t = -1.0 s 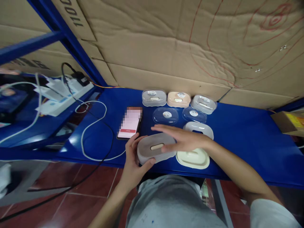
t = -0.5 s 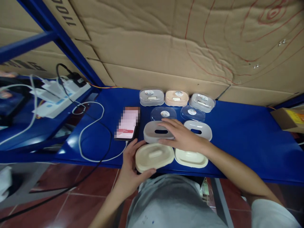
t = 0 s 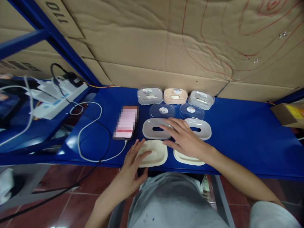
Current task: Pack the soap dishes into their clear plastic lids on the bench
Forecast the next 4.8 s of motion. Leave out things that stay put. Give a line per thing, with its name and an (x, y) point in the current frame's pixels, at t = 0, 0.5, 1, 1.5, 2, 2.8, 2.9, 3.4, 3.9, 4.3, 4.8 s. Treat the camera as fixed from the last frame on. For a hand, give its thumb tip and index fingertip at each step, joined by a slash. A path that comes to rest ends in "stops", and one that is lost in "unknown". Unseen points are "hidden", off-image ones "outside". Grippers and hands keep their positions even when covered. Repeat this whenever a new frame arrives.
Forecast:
cream soap dish base: (189, 155) (189, 155) (198, 161) (196, 162) (193, 154) hidden hidden hidden hidden hidden hidden
light grey slotted soap dish insert: (197, 129) (197, 129) (197, 129) (197, 129) (194, 142) (189, 149) (188, 149) (189, 143) (190, 145) (191, 147) (192, 148)
clear plastic lid with sticker: (192, 111) (192, 111) (192, 111) (192, 111) (192, 111) (192, 113) (192, 117) (190, 138) (191, 141) (191, 143) (193, 144)
left hand: (144, 165)/(152, 152) (146, 186)/(152, 184) (174, 178)/(183, 169) (175, 154)/(189, 153) (174, 143)/(185, 142) (175, 147)/(181, 138) (173, 145)/(181, 139) (172, 139)/(182, 133) (171, 140)/(183, 134) (176, 142)/(181, 135) (172, 140)/(185, 138)
right hand: (162, 141)/(160, 125) (174, 171)/(172, 157) (192, 175)/(186, 164) (197, 167)/(190, 156) (201, 154)/(196, 147) (191, 122)/(190, 111) (190, 125)/(190, 115) (195, 150)/(188, 127) (198, 158)/(189, 135) (198, 162)/(189, 137) (199, 166)/(186, 141)

